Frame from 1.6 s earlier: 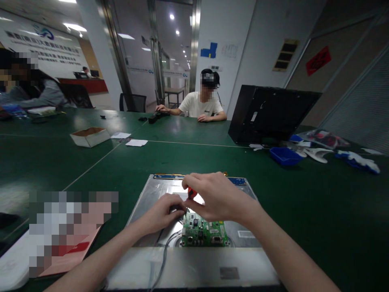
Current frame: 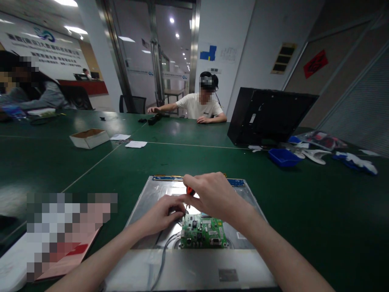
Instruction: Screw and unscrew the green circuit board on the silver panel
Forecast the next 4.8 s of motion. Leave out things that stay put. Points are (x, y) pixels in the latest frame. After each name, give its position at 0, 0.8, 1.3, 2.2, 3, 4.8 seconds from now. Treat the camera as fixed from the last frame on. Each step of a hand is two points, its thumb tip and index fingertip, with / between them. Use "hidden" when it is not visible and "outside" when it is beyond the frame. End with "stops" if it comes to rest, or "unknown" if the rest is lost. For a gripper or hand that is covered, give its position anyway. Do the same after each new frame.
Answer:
right hand: (180, 196)/(189, 191) (189, 198)/(185, 192) (187, 199)/(185, 190) (186, 200)/(189, 194) (188, 201)/(187, 193) (183, 200)/(187, 193)

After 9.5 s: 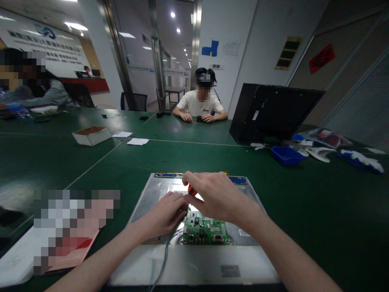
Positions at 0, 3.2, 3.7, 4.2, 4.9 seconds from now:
red and black screwdriver: (191, 191) (193, 187) (202, 181) (219, 188) (210, 182)
right hand: (188, 195)/(187, 189) (193, 191)/(187, 182) (199, 185)/(196, 172) (211, 193)/(212, 181) (206, 186)/(207, 179)

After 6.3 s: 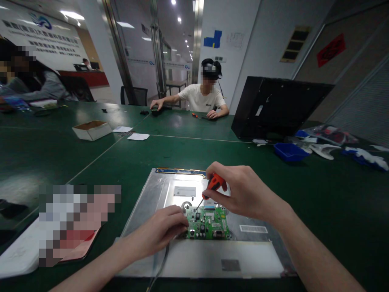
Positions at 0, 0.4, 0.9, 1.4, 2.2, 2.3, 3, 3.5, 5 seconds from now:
red and black screwdriver: (212, 186) (210, 196) (210, 197) (209, 198) (201, 210) (200, 211) (192, 219) (191, 219) (193, 217)
left hand: (183, 227)/(189, 231) (183, 235)/(192, 238) (184, 239)/(190, 239) (183, 237)/(190, 238) (186, 237)/(190, 237) (185, 237)/(190, 237) (182, 235)/(188, 238) (182, 233)/(188, 238) (181, 236)/(190, 237)
right hand: (207, 194)/(209, 183) (205, 205)/(206, 194) (205, 207)/(206, 196) (204, 209)/(204, 197) (197, 221)/(196, 209) (196, 222)/(195, 210) (188, 230)/(192, 217) (188, 225)/(186, 216) (196, 226)/(186, 217)

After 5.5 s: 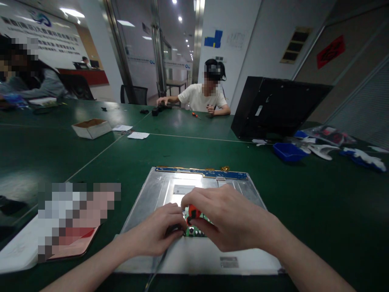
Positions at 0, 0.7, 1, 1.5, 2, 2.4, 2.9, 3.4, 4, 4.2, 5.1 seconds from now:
red and black screwdriver: (193, 213) (191, 220) (193, 217) (192, 214) (194, 216) (194, 215) (191, 221) (191, 221) (194, 219) (191, 220) (194, 217)
right hand: (194, 221)/(186, 213) (189, 228)/(189, 219) (189, 222)/(188, 214) (188, 223)/(190, 214) (187, 226)/(191, 216) (190, 221)/(189, 214) (183, 231)/(189, 219) (184, 234)/(191, 220) (196, 233)/(188, 220) (185, 229)/(190, 218) (183, 224)/(191, 215)

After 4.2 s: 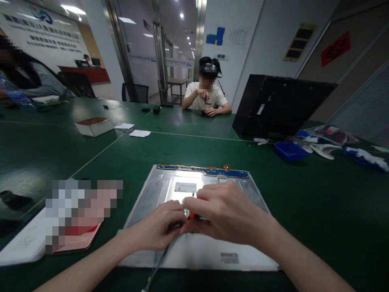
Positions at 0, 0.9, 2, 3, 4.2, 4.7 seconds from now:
right hand: (187, 224)/(192, 214) (185, 219)/(192, 211) (198, 227)/(190, 216) (188, 217)/(192, 211) (189, 216)/(192, 211) (194, 225)/(194, 213)

